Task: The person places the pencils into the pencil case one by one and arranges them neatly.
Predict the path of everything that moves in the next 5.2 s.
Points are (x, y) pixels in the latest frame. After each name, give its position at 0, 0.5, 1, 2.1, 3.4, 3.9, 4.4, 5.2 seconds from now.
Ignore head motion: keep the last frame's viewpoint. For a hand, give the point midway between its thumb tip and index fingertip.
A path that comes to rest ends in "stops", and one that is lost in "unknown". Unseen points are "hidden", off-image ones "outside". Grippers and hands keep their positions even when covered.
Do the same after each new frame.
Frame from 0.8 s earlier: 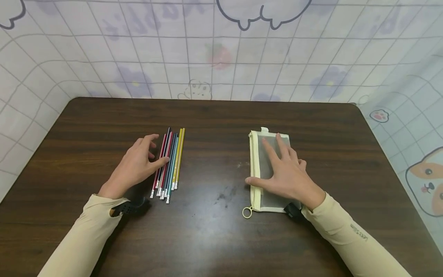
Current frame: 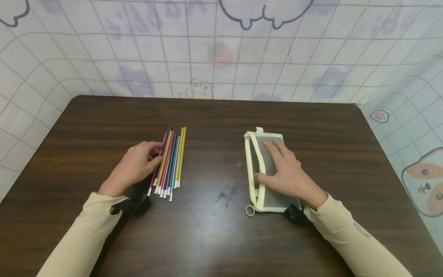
red pencil: (158, 162) (155, 165) (155, 169) (156, 163) (188, 162) (207, 159) (230, 156) (248, 156)
left hand: (165, 151) (163, 154) (162, 156) (163, 150) (189, 147) (206, 146) (227, 143) (244, 142)
right hand: (258, 156) (262, 151) (264, 148) stops

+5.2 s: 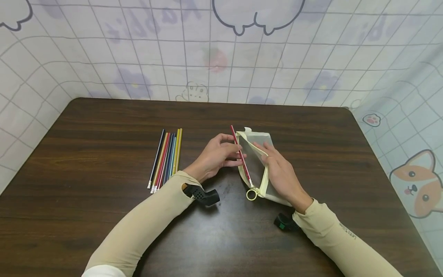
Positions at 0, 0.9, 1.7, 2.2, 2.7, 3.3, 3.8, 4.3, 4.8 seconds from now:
red pencil: (242, 156) (248, 163) (255, 169) (264, 166) (275, 163) stops
left hand: (238, 143) (246, 149) (250, 152) (252, 160) (227, 159) (173, 149) (156, 143) (151, 145) (157, 153)
right hand: (257, 148) (257, 148) (254, 149) (253, 150) (251, 152) (244, 158) (239, 164) stops

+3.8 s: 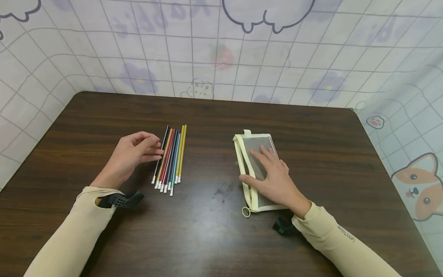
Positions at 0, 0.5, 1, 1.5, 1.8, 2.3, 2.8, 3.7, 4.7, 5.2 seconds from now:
dark blue pencil: (161, 154) (161, 154) (161, 154) (157, 154) (157, 155) (154, 154) (163, 153) (181, 153) (210, 156) (220, 160)
left hand: (162, 140) (156, 141) (161, 149) (161, 153) (160, 154) (158, 152) (167, 151) (182, 151) (210, 153) (219, 156)

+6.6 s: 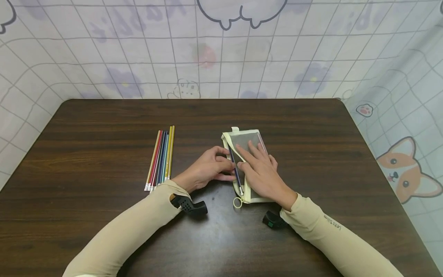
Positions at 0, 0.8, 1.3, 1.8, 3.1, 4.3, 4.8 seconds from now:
dark blue pencil: (235, 167) (249, 153) stops
left hand: (232, 159) (221, 154) (200, 144) (181, 138) (158, 148) stops

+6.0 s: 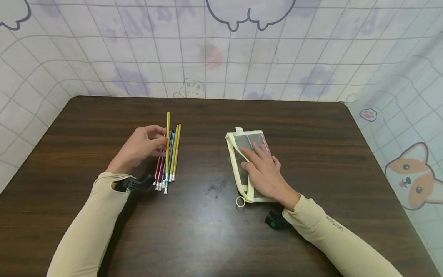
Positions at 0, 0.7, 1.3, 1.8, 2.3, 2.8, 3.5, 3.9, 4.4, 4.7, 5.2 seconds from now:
yellow pencil: (167, 148) (192, 141) (214, 157) (225, 155) (230, 159) (234, 162) (239, 167) (252, 153) stops
left hand: (170, 138) (192, 134) (212, 146) (222, 146) (226, 149) (231, 153) (236, 155) (236, 154) (221, 147) (203, 141) (181, 132)

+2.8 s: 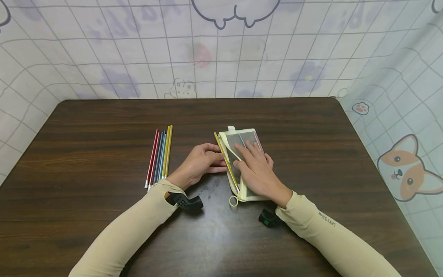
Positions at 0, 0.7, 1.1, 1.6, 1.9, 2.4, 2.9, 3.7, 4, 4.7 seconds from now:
yellow pencil: (226, 161) (232, 166) (244, 152) stops
left hand: (223, 153) (228, 154) (228, 153) (213, 147) (194, 141) (171, 133) (153, 133) (154, 145) (156, 148) (158, 152)

